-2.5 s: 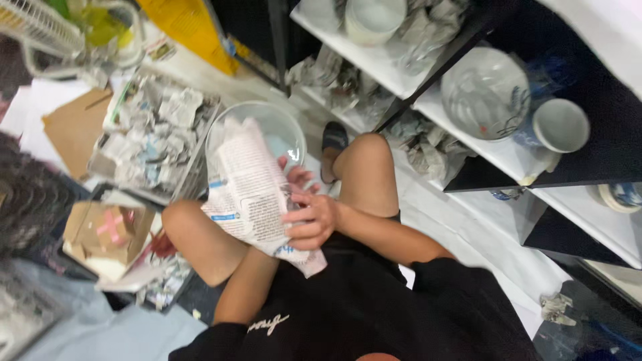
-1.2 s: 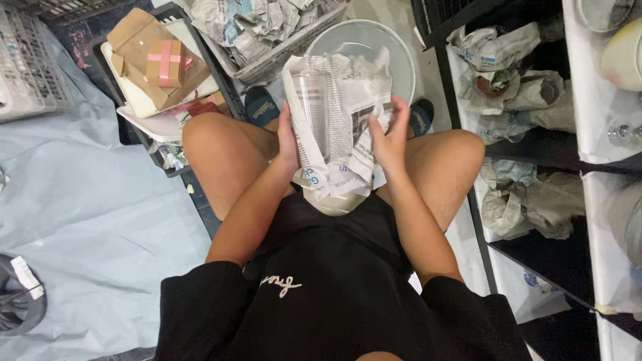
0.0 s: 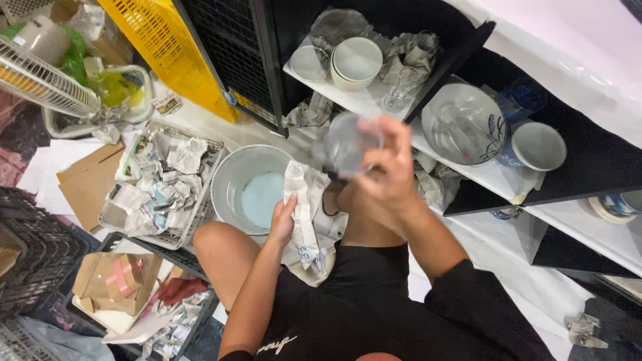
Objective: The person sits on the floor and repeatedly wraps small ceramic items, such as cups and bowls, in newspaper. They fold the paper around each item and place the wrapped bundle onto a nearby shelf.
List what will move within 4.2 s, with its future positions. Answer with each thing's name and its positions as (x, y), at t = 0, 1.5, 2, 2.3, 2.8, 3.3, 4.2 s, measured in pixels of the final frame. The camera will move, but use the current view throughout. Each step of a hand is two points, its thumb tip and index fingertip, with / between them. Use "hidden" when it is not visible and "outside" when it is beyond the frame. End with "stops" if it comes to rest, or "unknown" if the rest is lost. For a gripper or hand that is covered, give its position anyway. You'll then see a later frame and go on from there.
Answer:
printed newspaper sheet: (307, 216) (304, 202) (295, 195) (274, 209) (261, 226) (259, 181) (249, 189)
clear glass cup: (347, 144) outside hidden hidden hidden hidden hidden
left hand: (295, 197)/(306, 196) (290, 193)/(300, 190) (280, 187)/(287, 181) (258, 185)/(274, 179) (207, 201)/(231, 187) (225, 203)/(221, 191) (207, 199)/(202, 192)
right hand: (342, 168)/(361, 159) outside (349, 23)/outside (279, 177)/(266, 137) (269, 185)/(267, 181) (284, 146)/(283, 140) (284, 152)/(285, 147)

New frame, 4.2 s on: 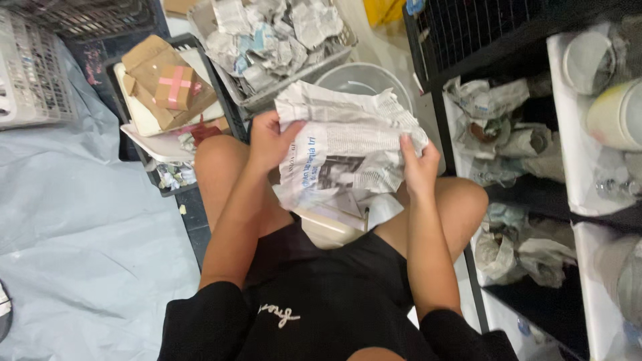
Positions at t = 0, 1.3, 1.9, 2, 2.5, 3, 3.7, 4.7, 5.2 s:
printed newspaper sheet: (346, 143) (363, 135) (356, 163) (354, 156) (347, 137) (365, 141) (351, 135) (345, 139) (356, 137)
left hand: (306, 122)/(306, 111) (313, 134)/(313, 123) (305, 142)/(300, 145) (305, 141)/(299, 144) (318, 164)/(315, 170) (320, 154)/(334, 113) (336, 140)/(324, 109) (321, 124)/(319, 124) (326, 130)/(319, 106)
right hand: (403, 136)/(406, 130) (415, 142)/(419, 130) (413, 149)/(418, 152) (414, 142)/(418, 138) (377, 163)/(400, 130) (381, 155)/(383, 148) (368, 155)/(370, 141) (363, 159)/(366, 141) (367, 152)/(370, 135)

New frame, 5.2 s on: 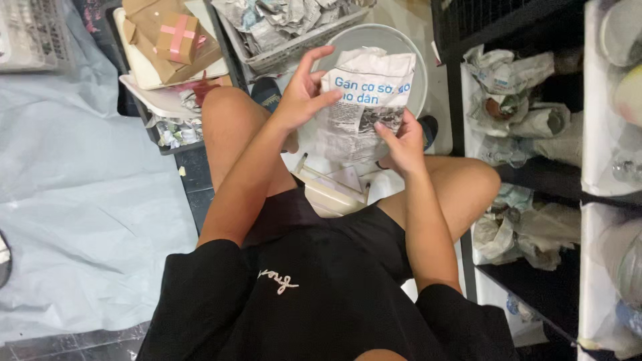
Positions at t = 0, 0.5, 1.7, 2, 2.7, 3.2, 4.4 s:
printed newspaper sheet: (366, 105) (369, 79) (357, 85) (364, 121) (362, 134) (334, 140) (350, 146)
left hand: (336, 95)/(330, 67) (346, 97)/(345, 83) (344, 105)/(347, 94) (339, 107)/(344, 99) (332, 116)/(330, 106) (340, 120)/(337, 112) (366, 120)/(362, 111)
right hand: (375, 124)/(381, 105) (385, 112)/(390, 113) (395, 107)/(398, 101) (398, 114)/(399, 109) (381, 120)/(386, 107) (364, 120)/(364, 114) (384, 111)/(382, 116)

